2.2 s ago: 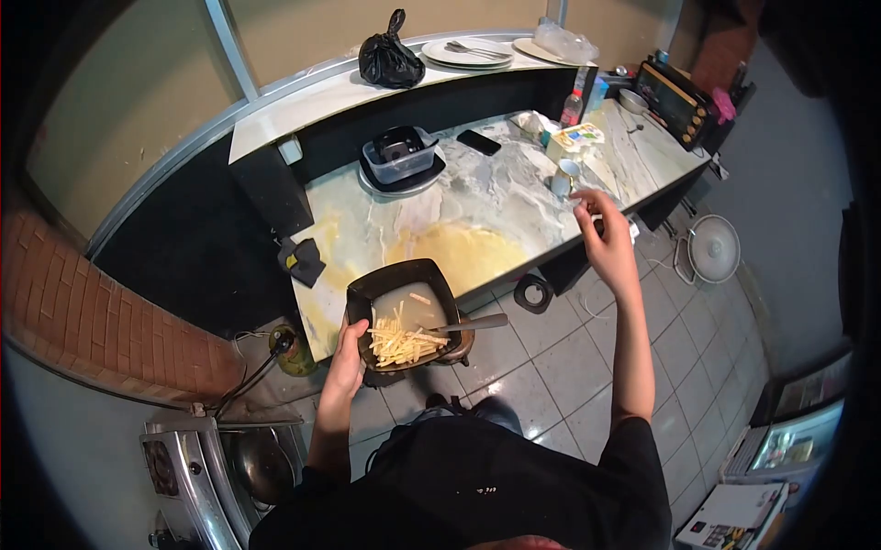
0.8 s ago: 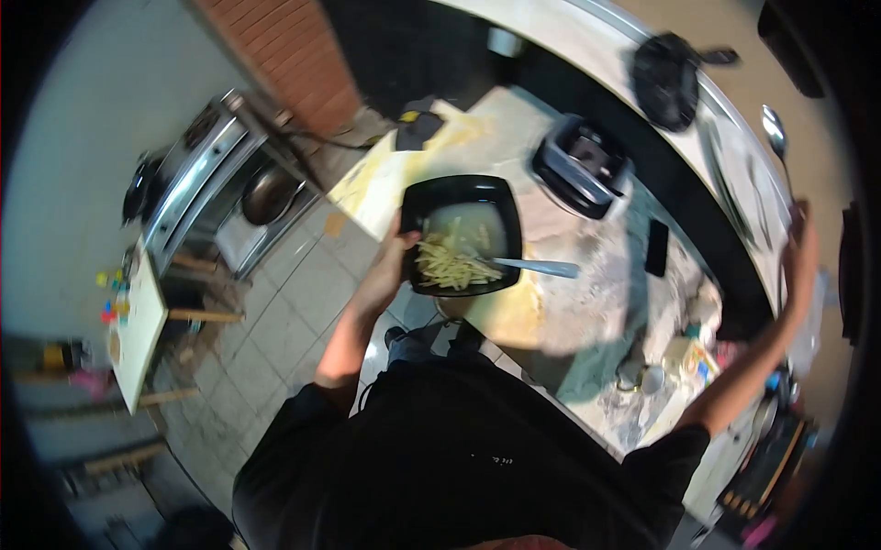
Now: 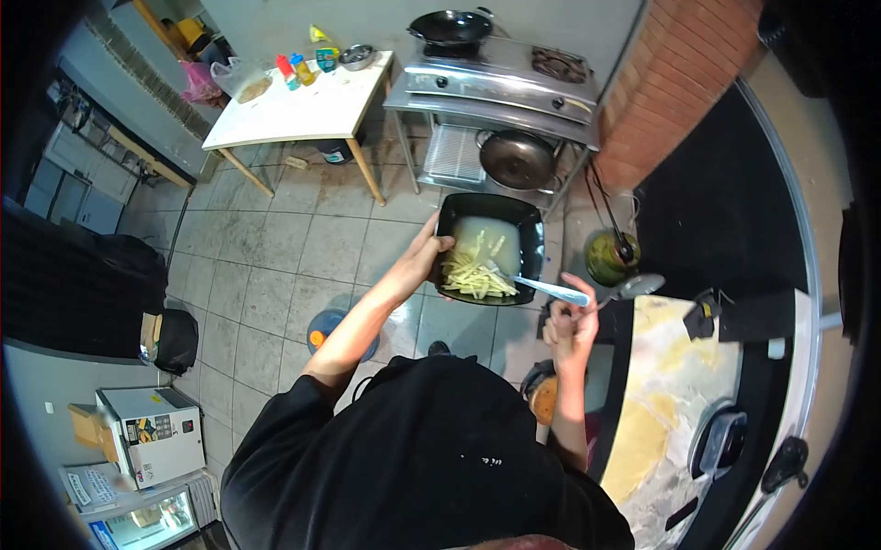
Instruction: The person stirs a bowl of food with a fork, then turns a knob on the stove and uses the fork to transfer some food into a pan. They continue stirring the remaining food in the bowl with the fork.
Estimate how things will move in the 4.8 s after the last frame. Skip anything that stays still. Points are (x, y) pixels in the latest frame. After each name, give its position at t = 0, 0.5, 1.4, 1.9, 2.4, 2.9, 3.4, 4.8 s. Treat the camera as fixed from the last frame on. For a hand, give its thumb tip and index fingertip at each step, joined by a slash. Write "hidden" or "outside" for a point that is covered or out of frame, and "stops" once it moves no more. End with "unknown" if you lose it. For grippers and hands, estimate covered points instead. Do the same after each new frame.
black square bowl: (487, 249) (333, 143) (243, 94) (217, 96) (219, 102) (219, 93) (243, 63) (329, 20)
metal spoon: (619, 293) (391, 93) (291, 14) (255, 31) (255, 49) (252, 43) (244, 36) outside
metal fork: (542, 286) (372, 136) (268, 40) (254, 45) (261, 61) stops
bunch of pale potato strips: (478, 276) (333, 161) (245, 96) (217, 96) (219, 102) (218, 94) (242, 65) (326, 26)
left hand: (447, 238)/(450, 208) (306, 150)/(310, 138) (227, 99)/(231, 100) (203, 98)/(208, 103) (205, 104)/(210, 109) (206, 96)/(210, 100) (230, 65)/(238, 65) (311, 20)/(320, 20)
right hand: (560, 311)/(569, 280) (376, 122)/(368, 126) (275, 27)/(273, 30) (256, 39)/(256, 39) (260, 56)/(262, 56) (257, 46)/(262, 41) (253, 31)/(252, 30) outside

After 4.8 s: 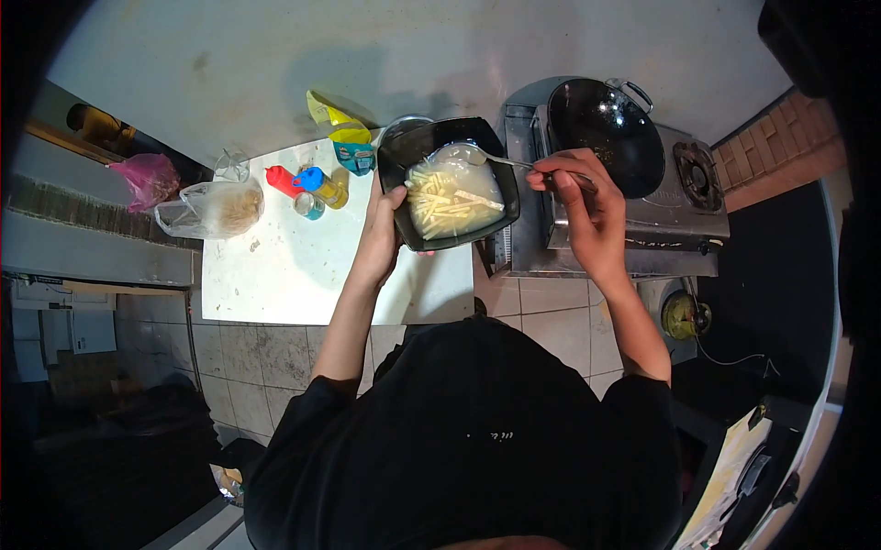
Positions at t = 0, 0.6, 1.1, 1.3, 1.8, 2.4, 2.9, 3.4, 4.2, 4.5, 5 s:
black square bowl: (449, 184) (448, 187) (458, 182) (462, 179) (469, 180) (473, 192) (470, 197) (472, 197) (469, 200) (463, 204) (453, 199)
metal spoon: (512, 164) (535, 187) (533, 207) (536, 214) (515, 235) (524, 224) (500, 244) (502, 246) (515, 237) stops
bunch of pale potato strips: (449, 205) (453, 207) (458, 203) (460, 201) (459, 203) (465, 208) (455, 216) (457, 216) (458, 221) (453, 221) (448, 226)
left hand: (400, 191)/(403, 163) (401, 194)/(387, 156) (413, 188)/(402, 157) (417, 185)/(406, 155) (419, 177)/(411, 155) (429, 196)/(421, 174) (425, 201)/(422, 182) (437, 204)/(429, 183) (430, 206)/(424, 188) (421, 210)/(417, 192) (409, 208)/(426, 204)
right hand: (561, 172)/(541, 168) (582, 183)/(572, 190) (584, 209)/(567, 215) (583, 222)/(565, 224) (554, 259)/(542, 254) (565, 231)/(544, 232) (535, 267)/(525, 260) (535, 269)/(524, 264) (556, 241)/(539, 245) (561, 233)/(544, 236) (559, 232)/(542, 239)

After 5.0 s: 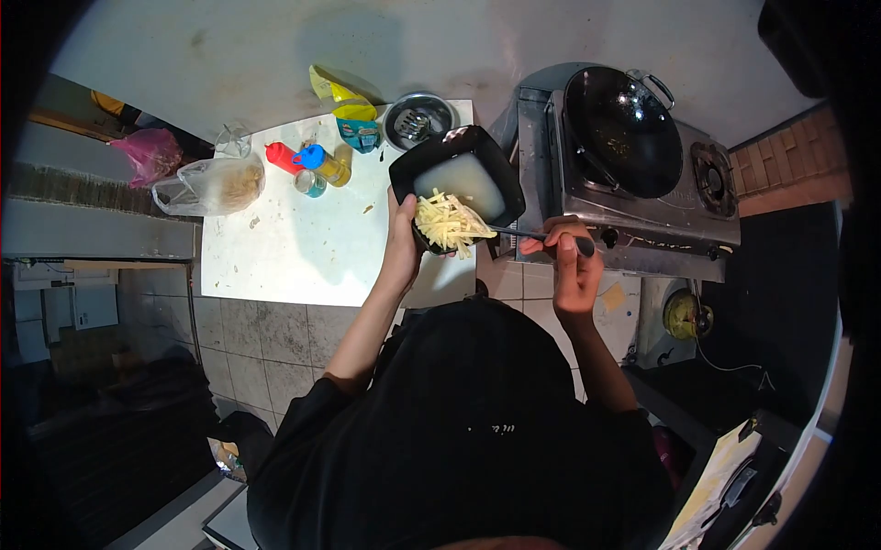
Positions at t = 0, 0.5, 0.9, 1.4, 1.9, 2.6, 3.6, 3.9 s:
metal spoon: (523, 234) (518, 248) (524, 250) (528, 251) (533, 252) (552, 205) (554, 185) (538, 223)
bunch of pale potato strips: (449, 221) (447, 226) (452, 227) (457, 229) (462, 228) (476, 201) (473, 182) (459, 228)
left hand: (409, 196)/(427, 192) (411, 200)/(408, 176) (414, 198)/(409, 174) (418, 198)/(411, 172) (420, 196)/(414, 174) (417, 200)/(420, 176) (412, 201)/(417, 177) (401, 197)/(432, 192)
right hand: (568, 236)/(549, 242) (559, 259)/(544, 262) (564, 260)/(549, 262) (569, 262)/(554, 265) (575, 262)/(558, 266) (619, 203)/(596, 209) (626, 179)/(605, 187) (595, 216)/(571, 227)

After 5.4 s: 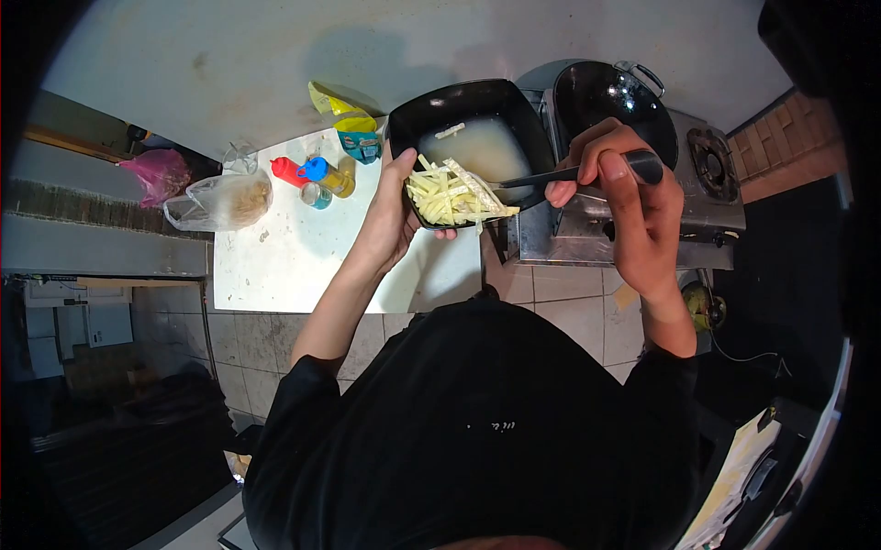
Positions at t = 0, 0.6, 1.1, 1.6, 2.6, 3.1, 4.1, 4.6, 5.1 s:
black square bowl: (471, 153) (468, 152) (469, 152) (470, 150) (481, 156) (492, 162) (501, 178) (490, 185) (481, 193)
metal spoon: (540, 179) (534, 167) (534, 169) (534, 170) (556, 182) (564, 191) (592, 176) (697, 142) (663, 147)
bunch of pale potato strips: (456, 194) (455, 193) (456, 193) (450, 195) (458, 199) (471, 201) (505, 187) (640, 119) (635, 146)
left hand: (407, 154)/(419, 142) (410, 156)/(416, 143) (411, 156)/(407, 148) (403, 152)/(451, 178) (418, 160)/(444, 158) (432, 163)/(446, 145) (434, 168)/(464, 174) (422, 177)/(448, 175) (410, 190)/(432, 188)
right hand: (610, 158)/(588, 180) (600, 137)/(579, 161) (596, 142)/(576, 169) (593, 142)/(575, 168) (609, 158)/(591, 185) (626, 169)/(605, 193) (658, 151)/(643, 167) (746, 153)/(734, 154) (690, 141)/(681, 141)

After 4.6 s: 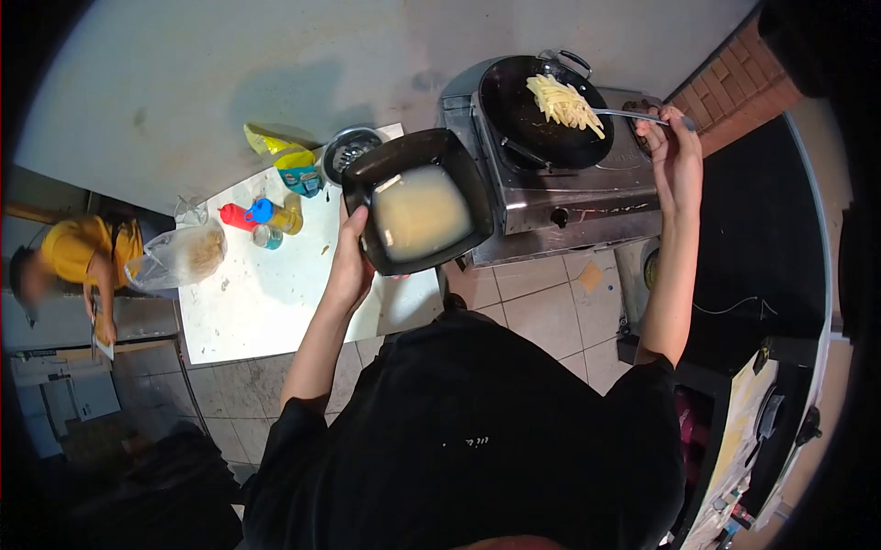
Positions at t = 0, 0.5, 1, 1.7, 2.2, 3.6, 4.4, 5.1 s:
black square bowl: (417, 201) (410, 212) (393, 214) (357, 240) (345, 257) (333, 258) stops
metal spoon: (624, 114) (596, 126) (600, 103) (398, 223) (359, 250) (326, 267) (336, 273) (339, 253)
bunch of pale potato strips: (564, 104) (569, 131) (548, 130) stops
left hand: (353, 205)/(380, 197) (344, 220)/(368, 213) (337, 232)/(362, 225) (330, 250)/(335, 238) (330, 265)/(326, 249) (307, 275)/(309, 272) (316, 293)/(318, 274) (318, 297)/(318, 278)
right hand: (677, 114)/(664, 117) (623, 114)/(614, 117) (627, 89)/(621, 94) (448, 203)/(439, 214) (387, 248)/(382, 247) (346, 272)/(341, 272) (349, 275)/(345, 273) (359, 259)/(355, 257)

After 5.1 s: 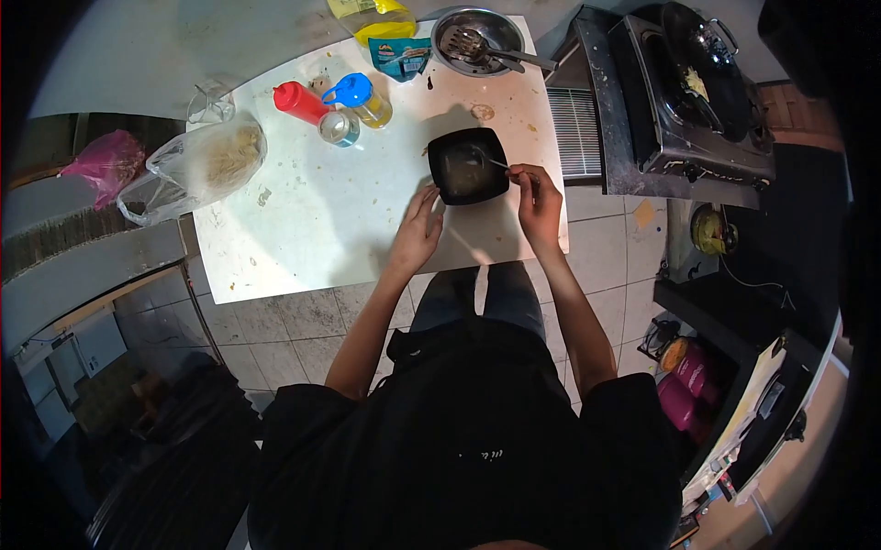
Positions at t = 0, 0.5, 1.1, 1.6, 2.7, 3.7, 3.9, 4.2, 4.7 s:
black square bowl: (468, 166) (467, 166) (469, 169) (468, 170) (448, 150) (418, 153) (425, 155) (433, 155) (456, 155)
metal spoon: (493, 162) (495, 174) (500, 161) (503, 167) (514, 139) (474, 200) (473, 214) (470, 218) (481, 215)
left hand: (438, 217)/(440, 190) (442, 188)/(433, 168) (439, 193)/(430, 170) (443, 195)/(435, 168) (403, 193)/(402, 148) (376, 204)/(371, 162) (382, 206)/(379, 162) (393, 206)/(390, 161) (417, 197)/(416, 162)
right hand: (524, 175)/(518, 171) (520, 185)/(514, 176) (536, 194)/(528, 175) (545, 196)/(535, 177) (591, 190)/(575, 153) (533, 233)/(527, 223) (520, 246)/(520, 238) (513, 249)/(510, 237) (515, 243)/(514, 234)

